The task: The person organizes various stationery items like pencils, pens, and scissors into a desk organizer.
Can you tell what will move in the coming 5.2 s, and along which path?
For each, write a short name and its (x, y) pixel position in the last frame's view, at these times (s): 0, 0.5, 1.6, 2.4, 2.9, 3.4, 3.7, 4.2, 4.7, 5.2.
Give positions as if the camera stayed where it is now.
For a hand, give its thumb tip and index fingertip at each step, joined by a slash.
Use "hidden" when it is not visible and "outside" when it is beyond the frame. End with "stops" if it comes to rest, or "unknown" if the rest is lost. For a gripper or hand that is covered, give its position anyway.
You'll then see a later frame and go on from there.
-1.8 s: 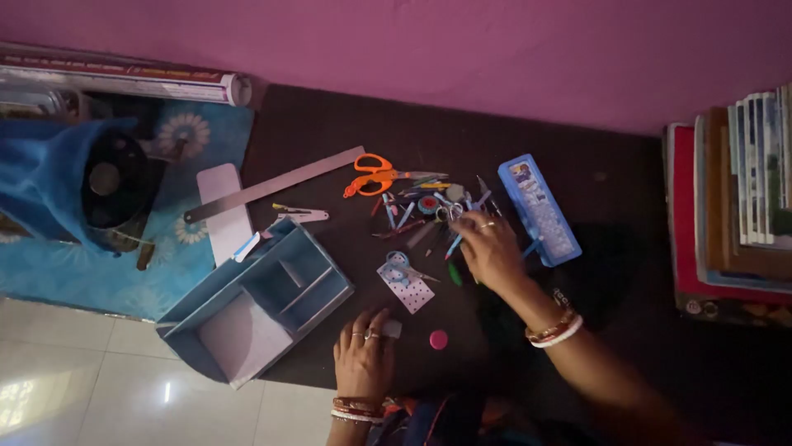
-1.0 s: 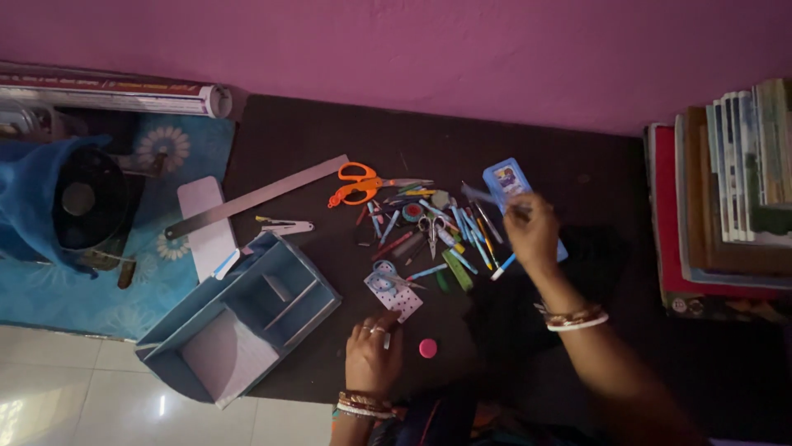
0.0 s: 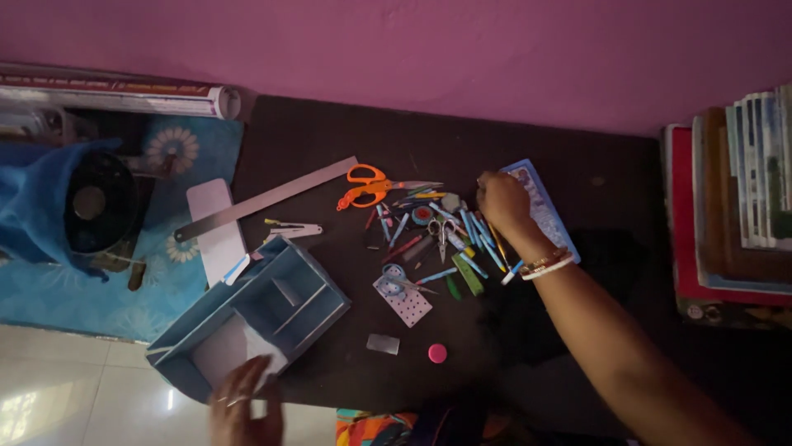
blue desk organizer: (247, 321) (247, 321) (247, 321) (247, 321) (252, 309) (275, 321) (295, 302) (301, 303) (311, 300) (311, 300)
small silver scissors: (439, 237) (439, 237) (439, 237) (439, 237) (439, 237) (439, 237) (439, 237) (439, 237) (439, 237) (453, 226)
small tape roll with red center: (422, 214) (422, 214) (422, 214) (411, 220) (390, 236) (364, 255) (345, 269) (325, 264) hidden hidden
gray pen: (484, 196) (366, 343) (251, 320) (292, 304) (179, 310) (167, 349) (194, 321) (208, 321) (182, 314) (200, 313)
left hand: (273, 381)/(268, 358) (382, 370)/(370, 303) (288, 321)/(295, 312) (322, 311)/(328, 302) (219, 306)/(218, 285) (199, 349)/(196, 341) (234, 320)/(222, 309) (238, 325)/(227, 311) (217, 309)/(210, 296) (229, 306)/(231, 291)
right hand: (482, 189)/(484, 189) (378, 341)/(375, 326) (375, 273)/(380, 252) (411, 220)/(416, 214) (445, 202)/(459, 198) (332, 267)/(331, 256) (337, 268)/(348, 242) (333, 283)/(338, 251) (412, 266)/(414, 256) (445, 246)/(455, 242)

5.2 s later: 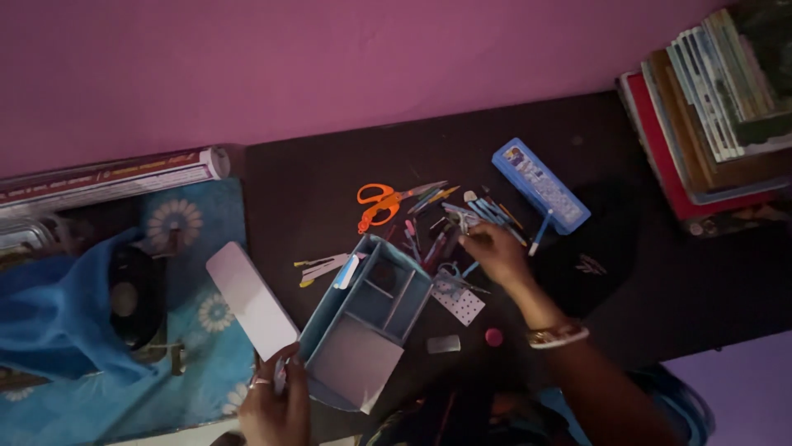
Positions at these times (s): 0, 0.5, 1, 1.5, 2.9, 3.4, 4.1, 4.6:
small silver scissors: (463, 221) (414, 273) (400, 278) (385, 299) stops
gray pen: (280, 374) (295, 373) (297, 372) (292, 379) (521, 310) (510, 312) (494, 315) (494, 315)
bunch of blue-wrapped crayons: hidden hidden hidden hidden (508, 230) (528, 239) (481, 305) (469, 319)
left hand: (293, 360)/(289, 346) (304, 362)/(299, 348) (302, 363)/(297, 347) (306, 364)/(301, 351) (517, 317)/(520, 300) (515, 313)/(515, 292) (461, 289)/(475, 275) (451, 306)/(466, 296)
right hand: (462, 240)/(470, 235) (424, 278)/(415, 276) (403, 286)/(403, 273) (448, 250)/(449, 240) (522, 235)/(528, 226) (534, 244)/(537, 234) (517, 237)/(519, 227) (532, 233)/(529, 225)

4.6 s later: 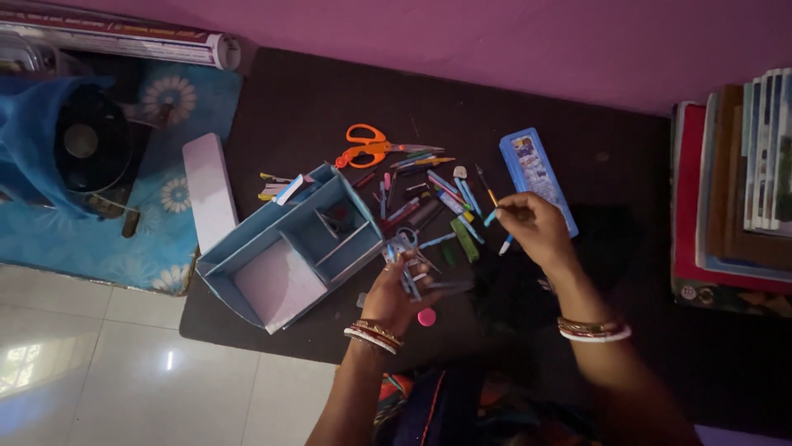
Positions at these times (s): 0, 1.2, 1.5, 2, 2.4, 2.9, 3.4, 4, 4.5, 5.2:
blue desk organizer: (291, 248) (291, 248) (291, 248) (291, 248) (291, 248) (259, 257) (250, 257) stops
bunch of blue-wrapped crayons: (407, 278) (395, 293) (403, 293) (402, 299) (403, 300) (328, 299) (349, 300) (372, 296) (370, 297) (382, 296)
left hand: (392, 258)/(413, 255) (399, 289)/(403, 273) (407, 286)/(414, 270) (406, 289)/(412, 273) (413, 298)/(419, 288) (344, 293)/(335, 279) (326, 288)/(352, 278) (353, 283)/(379, 275) (369, 292)/(376, 280) (361, 280)/(388, 274)
right hand: (500, 214)/(502, 207) (438, 234)/(440, 226) (435, 266)/(426, 245) (421, 338)/(402, 267) (418, 349)/(390, 279) (362, 277)/(355, 236) (397, 222)/(391, 214) (373, 299)/(367, 282) (472, 217)/(475, 209) (432, 262)/(424, 253)

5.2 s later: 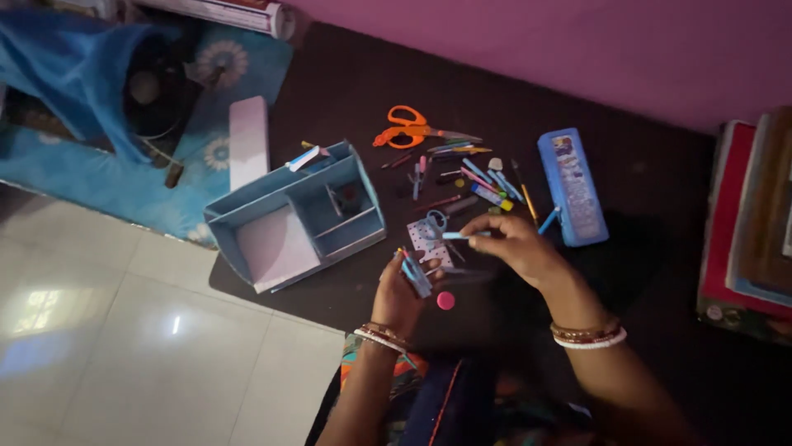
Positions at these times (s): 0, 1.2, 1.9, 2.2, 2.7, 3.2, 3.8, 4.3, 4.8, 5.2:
bunch of blue-wrapped crayons: (415, 274) (413, 279) (412, 280) (412, 279) (426, 284) (410, 274) (374, 271) (321, 267) (297, 224) (321, 213)
blue cardboard crayon box: (304, 157) (304, 157) (304, 157) (304, 157) (304, 157) (304, 157) (304, 157) (288, 166) (309, 165) (364, 164)
left hand: (397, 255)/(422, 253) (419, 272)/(424, 261) (420, 274)/(425, 263) (417, 270)/(424, 261) (427, 274)/(440, 270) (407, 265)/(414, 255) (378, 267)/(382, 255) (330, 261)/(335, 260) (317, 218)/(316, 214) (346, 212)/(332, 190)
right hand: (471, 244)/(463, 235) (510, 199)/(518, 191) (498, 192)/(504, 183) (499, 194)/(492, 186) (434, 273)/(421, 257) (437, 317)/(436, 305) (396, 245)/(389, 236) (295, 172)/(283, 152) (324, 155)/(316, 149) (395, 144)/(389, 138)

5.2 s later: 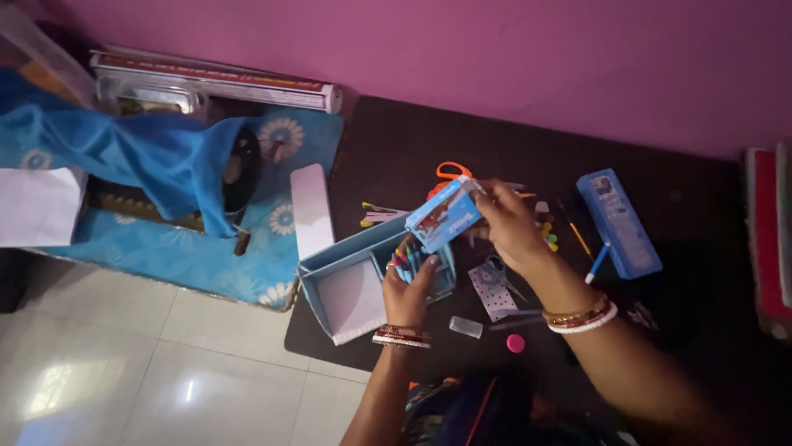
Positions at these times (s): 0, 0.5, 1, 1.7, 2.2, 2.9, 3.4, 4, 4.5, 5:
bunch of blue-wrapped crayons: (408, 261) (432, 259) (465, 277) (427, 253) (426, 256) (438, 259) (466, 270) (541, 263) (565, 275) (573, 253)
blue cardboard crayon box: (444, 214) (474, 225) (502, 261) (475, 229) (472, 230) (487, 235) (532, 266) (513, 328) (515, 340) (540, 324)
left hand: (434, 259)/(415, 239) (457, 255)/(448, 237) (484, 277)/(478, 258) (453, 250)/(445, 247) (447, 252)/(443, 259) (460, 256)/(456, 264) (488, 267)/(485, 265) (556, 299)/(551, 251) (509, 345)/(515, 325) (523, 336)/(532, 324)
right hand: (477, 195)/(468, 190) (511, 215)/(498, 214) (521, 255)/(502, 251) (532, 259)/(525, 255) (525, 264)/(530, 249) (544, 271)/(542, 260) (541, 263)/(546, 238) (531, 275)/(523, 254) (579, 262)/(575, 265) (587, 245)/(583, 245)

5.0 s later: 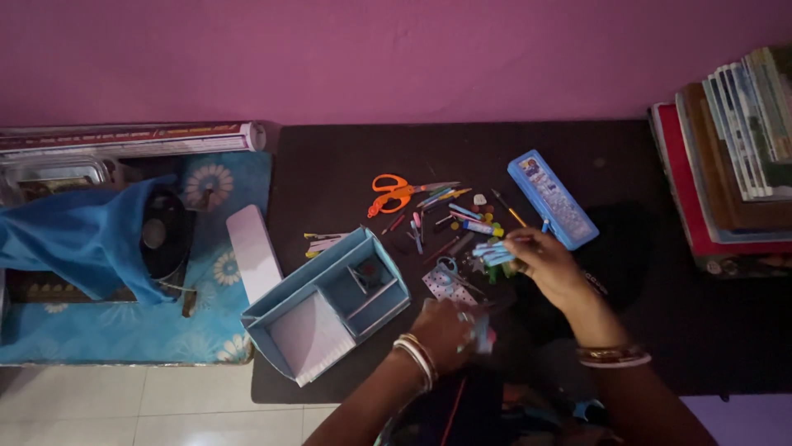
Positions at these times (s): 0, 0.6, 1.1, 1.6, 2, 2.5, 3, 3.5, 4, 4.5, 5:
bunch of blue-wrapped crayons: (497, 254) (489, 263) (499, 264) (480, 260) (468, 269) (466, 256) (456, 264) (465, 255) (455, 265) (449, 265) (443, 278)
blue cardboard crayon box: (479, 332) (420, 266) (433, 265) (426, 269) (424, 276) (428, 275) (429, 278) (431, 275) (434, 277) (430, 274) (421, 279)
left hand: (468, 346)/(475, 331) (397, 257)/(420, 246) (437, 279)/(408, 239) (454, 302)/(437, 251) (430, 292)/(411, 253) (434, 289)/(415, 256) (436, 292)/(417, 251) (441, 300)/(434, 260) (432, 298)/(427, 250) (440, 290)/(413, 245) (436, 286)/(403, 259)
right hand: (509, 244)/(506, 243) (511, 258)/(504, 248) (525, 253)/(511, 244) (499, 246)/(483, 237) (491, 256)/(478, 250) (476, 254)/(473, 244) (466, 265)/(461, 253) (475, 253)/(470, 242) (456, 264)/(453, 248) (456, 255)/(453, 228) (453, 283)/(455, 266)

